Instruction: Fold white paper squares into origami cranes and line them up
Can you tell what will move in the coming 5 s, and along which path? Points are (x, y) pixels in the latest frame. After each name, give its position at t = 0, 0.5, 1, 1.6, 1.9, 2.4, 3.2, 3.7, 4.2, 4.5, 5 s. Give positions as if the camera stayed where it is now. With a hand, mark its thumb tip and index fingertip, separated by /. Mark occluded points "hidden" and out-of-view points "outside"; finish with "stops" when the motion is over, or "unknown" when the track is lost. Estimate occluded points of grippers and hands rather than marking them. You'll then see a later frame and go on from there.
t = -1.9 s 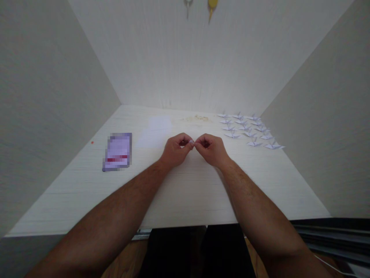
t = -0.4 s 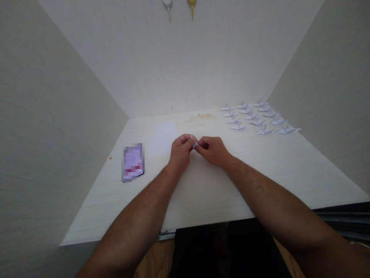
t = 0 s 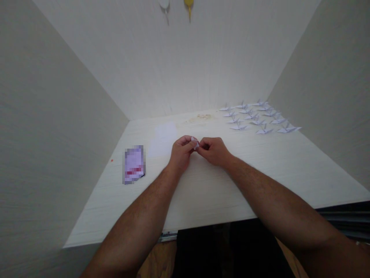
left hand: (198, 142)/(195, 142) (196, 142)/(194, 142) (198, 141)/(195, 142) (192, 135)/(195, 141) (195, 138)/(196, 141) (195, 140)/(193, 141) (197, 142)/(198, 135) (197, 144)/(196, 137) (197, 145)/(196, 142) stops
right hand: (196, 148)/(200, 151) (197, 148)/(200, 152) (198, 147)/(202, 151) (201, 140)/(203, 140) (201, 140)/(203, 139) (201, 141)/(204, 140) (195, 148)/(202, 143) (196, 145)/(201, 145) (202, 143)/(202, 144) stops

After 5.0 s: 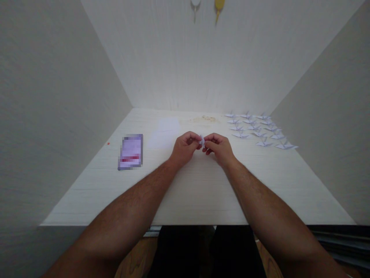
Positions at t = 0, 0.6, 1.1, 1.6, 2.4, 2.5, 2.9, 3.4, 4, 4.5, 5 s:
right hand: (204, 144)/(204, 142) (201, 146)/(202, 142) (203, 146)/(203, 141) (205, 140)/(205, 143) (204, 143)/(204, 147) (205, 143)/(205, 147) (206, 140)/(208, 146) (212, 145)/(210, 151) (212, 143)/(212, 149) (211, 139)/(211, 145) (204, 140)/(206, 141)

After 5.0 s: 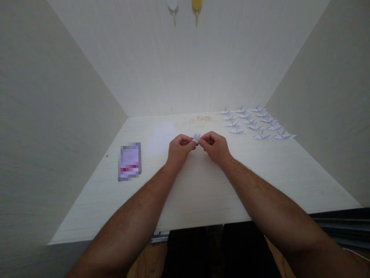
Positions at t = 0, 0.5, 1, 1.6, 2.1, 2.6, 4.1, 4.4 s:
right hand: (199, 141)/(202, 141) (200, 142)/(201, 144) (202, 141)/(203, 142) (199, 142)/(202, 144) (200, 143)/(201, 144) (200, 143)/(200, 144) (200, 146)/(202, 149) (200, 147)/(202, 149)

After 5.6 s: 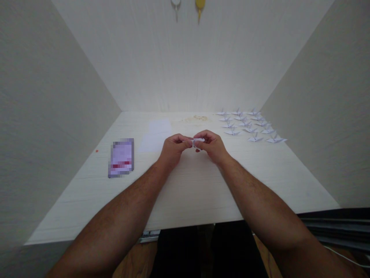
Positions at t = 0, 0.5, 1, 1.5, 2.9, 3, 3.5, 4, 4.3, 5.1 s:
white origami crane: (194, 142) (195, 141) (194, 141) (192, 139) (196, 155) (196, 155) (188, 141) (193, 143) (195, 142) (195, 140)
left hand: (194, 142)/(189, 142) (194, 143)/(191, 142) (193, 141)/(189, 142) (188, 137)/(183, 141) (197, 142)/(193, 147) (198, 143)/(193, 149) (186, 134)/(183, 139) (187, 138)/(185, 141) stops
right hand: (193, 143)/(196, 139) (194, 140)/(196, 138) (193, 141)/(195, 138) (196, 138)/(197, 142) (196, 150)/(198, 149) (196, 152)/(198, 150) (193, 146)/(196, 147) (201, 146)/(201, 148) (204, 145)/(205, 148) (206, 142)/(207, 147)

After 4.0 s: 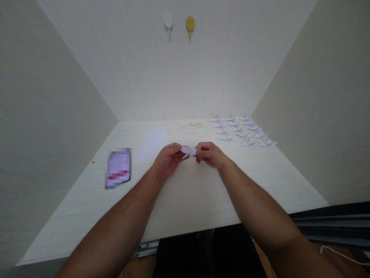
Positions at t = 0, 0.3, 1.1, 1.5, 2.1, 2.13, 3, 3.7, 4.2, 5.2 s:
white origami crane: (189, 151) (190, 151) (190, 149) (189, 146) (190, 141) (190, 140) (231, 146) stops
left hand: (183, 146)/(181, 150) (183, 148)/(181, 152) (181, 147)/(180, 151) (181, 145)/(181, 146) (183, 145)/(183, 146) (184, 145)/(183, 147) (187, 147)/(190, 148) stops
right hand: (196, 153)/(197, 155) (199, 152)/(200, 156) (201, 150)/(202, 154) (200, 146)/(199, 150) (191, 143)/(194, 145) (191, 143)/(193, 146) (237, 147)/(236, 150) (236, 148)/(236, 150) (236, 148)/(236, 150) (233, 149)/(235, 151)

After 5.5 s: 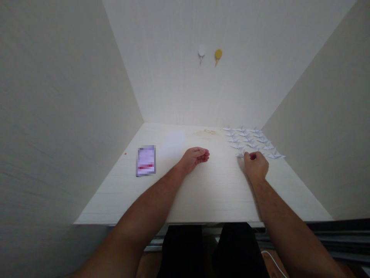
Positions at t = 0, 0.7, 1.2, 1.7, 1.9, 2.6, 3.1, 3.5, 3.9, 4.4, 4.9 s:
white paper square: (170, 148) (170, 148) (170, 148) (175, 152) (177, 157) (192, 157) (207, 150) (207, 149) (206, 149) (206, 148) (202, 144)
left hand: (207, 151)/(207, 153) (204, 148)/(202, 151) (205, 149)/(202, 151) (183, 152)/(173, 143) (185, 155)/(175, 148) (194, 158)/(189, 160) (204, 147)/(200, 149) (200, 146)/(196, 149) (198, 146)/(196, 149) (198, 146)/(195, 148) (195, 143)/(192, 146)
right hand: (247, 154)/(247, 158) (211, 150)/(214, 154) (213, 149)/(214, 152) (213, 149)/(214, 152) (213, 149)/(214, 152) (213, 149)/(214, 152) (211, 149)/(210, 153) (209, 150)/(210, 152) (210, 149)/(217, 154) (210, 149)/(217, 154) (209, 153)/(214, 135)

